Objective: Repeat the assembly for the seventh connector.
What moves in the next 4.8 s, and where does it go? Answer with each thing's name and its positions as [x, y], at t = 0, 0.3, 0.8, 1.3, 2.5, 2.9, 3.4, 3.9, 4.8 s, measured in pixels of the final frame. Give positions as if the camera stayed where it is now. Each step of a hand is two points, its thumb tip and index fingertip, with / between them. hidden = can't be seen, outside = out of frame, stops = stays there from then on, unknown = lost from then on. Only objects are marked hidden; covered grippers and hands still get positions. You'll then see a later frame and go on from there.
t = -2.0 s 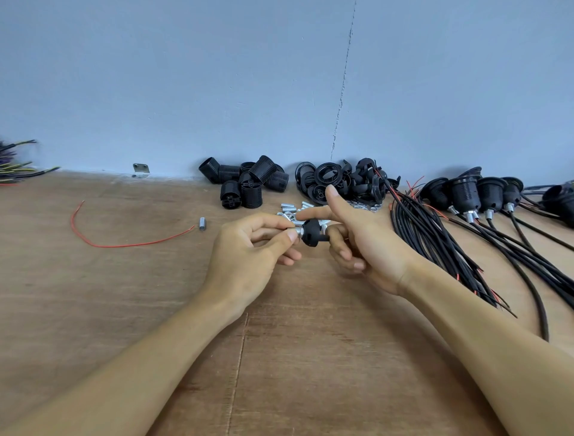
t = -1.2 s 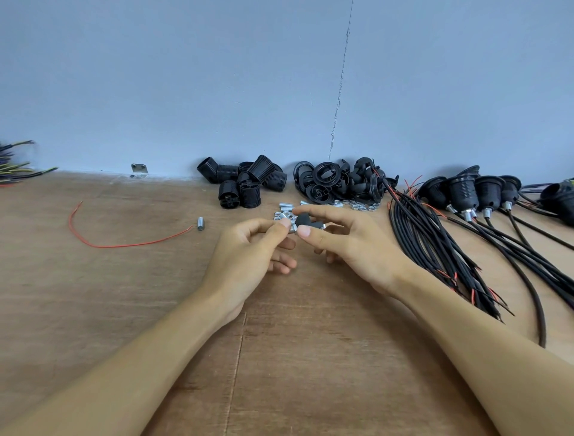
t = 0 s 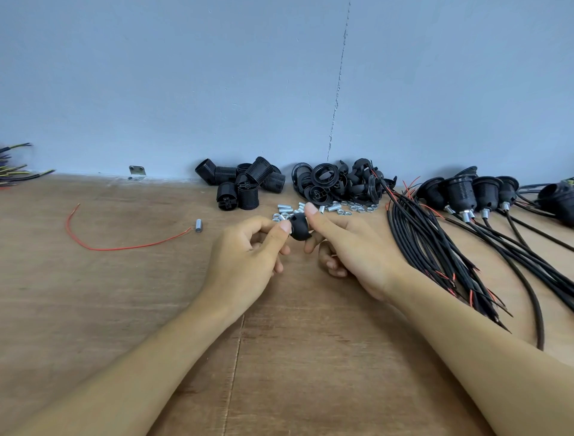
black socket cap with threaded metal tube: [300, 227] [290, 225] [289, 226] [287, 226] [289, 244] [286, 244] [280, 241] stops
black cable with red and black leads: hidden hidden hidden hidden [374, 217] [370, 198] [383, 194] [385, 192] [370, 194]
left hand: [285, 223]/[289, 238] [280, 230]/[279, 230] [284, 239]/[273, 215] [283, 239]/[282, 204] [293, 255]/[287, 236] [288, 252]/[278, 235] [276, 251]/[269, 232] [278, 250]/[270, 233] [282, 248]/[270, 234]
right hand: [304, 203]/[301, 241] [357, 208]/[347, 211] [391, 231]/[392, 221] [406, 229]/[405, 226] [400, 163]/[365, 189] [385, 165]/[374, 183] [401, 167]/[386, 175] [399, 166]/[384, 173] [379, 169]/[368, 174]

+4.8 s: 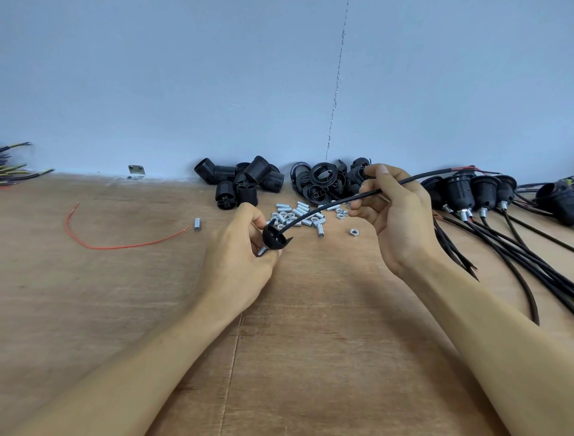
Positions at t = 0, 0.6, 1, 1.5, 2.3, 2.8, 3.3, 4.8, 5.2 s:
black socket cap with threaded metal tube: [274, 237] [287, 229] [297, 221] [310, 222] [308, 221] [294, 231] [299, 237] [296, 209] [341, 215]
black cable with red and black leads: [368, 193] [338, 207] [321, 211] [333, 208] [203, 297] [201, 301] [204, 301] [312, 188] [318, 284]
black threaded lamp socket body: [257, 168] [257, 168] [257, 168] [257, 168] [257, 168] [257, 168] [256, 168] [302, 248] [302, 248]
left hand: [280, 246]/[268, 232] [292, 240]/[285, 210] [286, 232]/[296, 200] [305, 234]/[295, 233] [316, 229]/[309, 213] [304, 236]/[292, 244] [312, 241]/[297, 247] [304, 208]/[293, 204] [337, 250]/[330, 208]
right hand: [377, 168]/[366, 173] [341, 187]/[331, 188] [325, 191]/[315, 195] [345, 184]/[333, 194] [326, 191]/[310, 214] [262, 171]/[257, 161] [269, 172]/[259, 151] [327, 212]/[331, 180] [351, 216]/[336, 182]

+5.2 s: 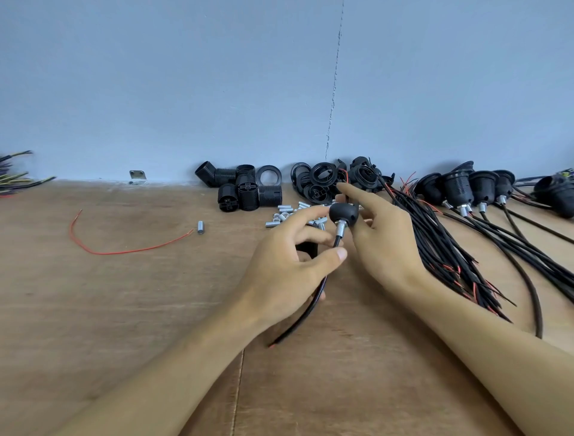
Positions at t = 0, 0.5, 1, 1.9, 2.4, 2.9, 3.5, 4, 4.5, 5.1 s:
black socket cap with threaded metal tube: [343, 214] [353, 224] [354, 231] [356, 243] [337, 248] [316, 236] [335, 237] [327, 246] [334, 249] [346, 244]
black cable with red and black leads: [323, 283] [365, 279] [321, 236] [330, 236] [315, 248] [343, 238] [315, 245] [421, 226] [431, 228] [430, 231]
black threaded lamp socket body: [308, 250] [305, 236] [300, 238] [274, 236] [280, 249] [271, 242] [285, 251] [288, 259] [289, 256] [282, 237]
left hand: [340, 249]/[332, 207] [344, 256]/[345, 243] [313, 241]/[294, 224] [282, 243]/[286, 234] [294, 247]/[301, 246] [283, 243]/[291, 242] [295, 250]/[303, 236] [299, 248]/[300, 255] [306, 248]/[311, 251] [295, 252]/[291, 218]
right hand: [353, 215]/[337, 182] [346, 203]/[331, 187] [346, 241]/[329, 245] [341, 249]/[326, 217] [321, 255]/[303, 211] [320, 250]/[315, 218] [355, 235]/[331, 229] [342, 253]/[325, 239] [319, 254]/[309, 238] [319, 247]/[319, 249]

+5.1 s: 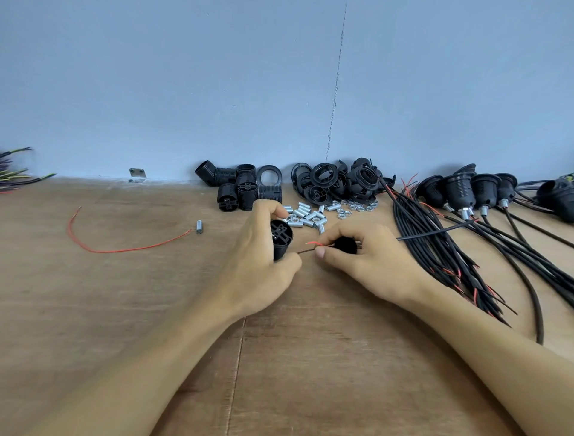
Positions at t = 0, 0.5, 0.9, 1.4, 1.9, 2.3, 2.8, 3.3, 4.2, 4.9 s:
black socket cap with threaded metal tube: [345, 245] [355, 239] [355, 238] [356, 236] [355, 239] [350, 244] [345, 254] [338, 259] [347, 249] [341, 258]
black threaded lamp socket body: [281, 238] [292, 252] [291, 252] [294, 254] [294, 254] [291, 253] [290, 254] [292, 257] [284, 250] [288, 253]
left hand: [293, 253]/[290, 219] [310, 270]/[295, 237] [319, 268]/[293, 237] [324, 272]/[298, 240] [328, 274]/[304, 238] [318, 274]/[306, 240] [311, 274]/[308, 241] [314, 277]/[314, 243] [308, 267]/[302, 238] [312, 270]/[306, 240]
right hand: [318, 249]/[318, 250] [318, 240]/[322, 246] [317, 242]/[324, 247] [316, 240]/[323, 244] [316, 247]/[317, 247] [320, 250]/[317, 250] [318, 251]/[314, 250] [319, 257]/[317, 255] [313, 250]/[308, 256] [314, 249]/[318, 257]

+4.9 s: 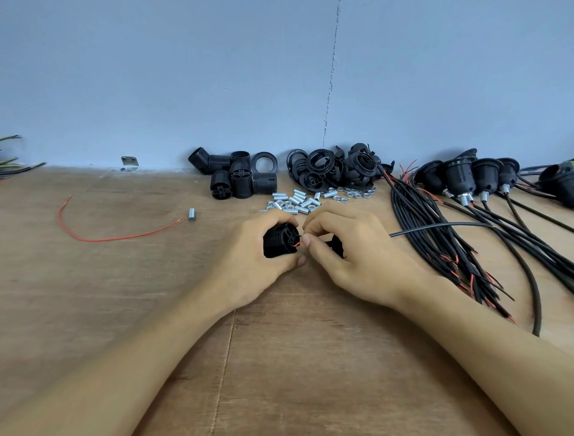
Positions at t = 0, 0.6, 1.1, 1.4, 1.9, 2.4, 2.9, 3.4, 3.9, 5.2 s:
black socket cap with threaded metal tube: [335, 245] [337, 245] [338, 242] [335, 245] [334, 247] [337, 239] [335, 238] [314, 237] [308, 238] [305, 216]
black cable with red and black leads: [422, 228] [421, 227] [422, 227] [418, 229] [417, 229] [420, 228] [433, 225] [420, 225] [415, 223] [353, 179]
left hand: [306, 257]/[300, 227] [306, 259]/[302, 227] [308, 251]/[300, 222] [308, 252]/[301, 227] [309, 249]/[305, 236] [310, 244]/[306, 224] [307, 241]/[291, 207] [303, 250]/[295, 231] [304, 252]/[314, 231] [302, 213]/[304, 219]
right hand: [307, 236]/[311, 244] [309, 237]/[312, 245] [308, 235]/[310, 246] [306, 238]/[308, 249] [307, 242]/[308, 248] [307, 234]/[305, 241] [336, 254]/[326, 237] [320, 250]/[315, 228] [316, 245]/[297, 227] [270, 266]/[294, 200]

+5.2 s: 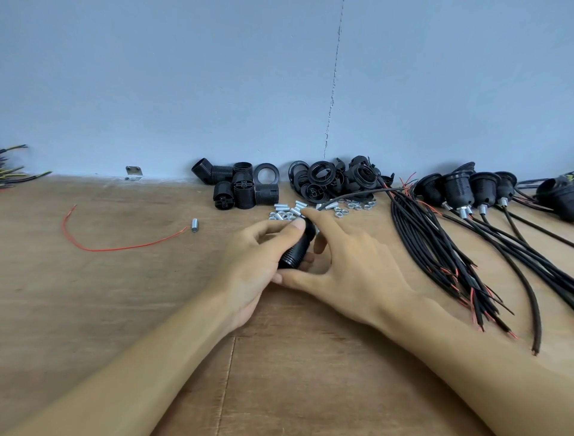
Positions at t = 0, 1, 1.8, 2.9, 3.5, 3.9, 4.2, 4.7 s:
black socket cap with threaded metal tube: [307, 228] [319, 231] [318, 229] [332, 222] [340, 238] [336, 232] stops
black cable with red and black leads: [354, 193] [368, 193] [370, 196] [429, 229] [456, 234] [458, 230] [462, 231] [473, 230]
black threaded lamp socket body: [294, 252] [318, 251] [319, 248] [312, 227] [323, 238] stops
left hand: [304, 226]/[306, 231] [334, 244]/[312, 232] [326, 238]/[312, 229] [301, 244]/[302, 216] [307, 253]/[312, 215] stops
right hand: [272, 278]/[296, 212] [301, 263]/[311, 234] [303, 256]/[309, 231] [314, 226]/[324, 217] [317, 201]/[313, 195] [316, 194]/[307, 184] [332, 180]/[331, 177] [357, 184]/[351, 180]

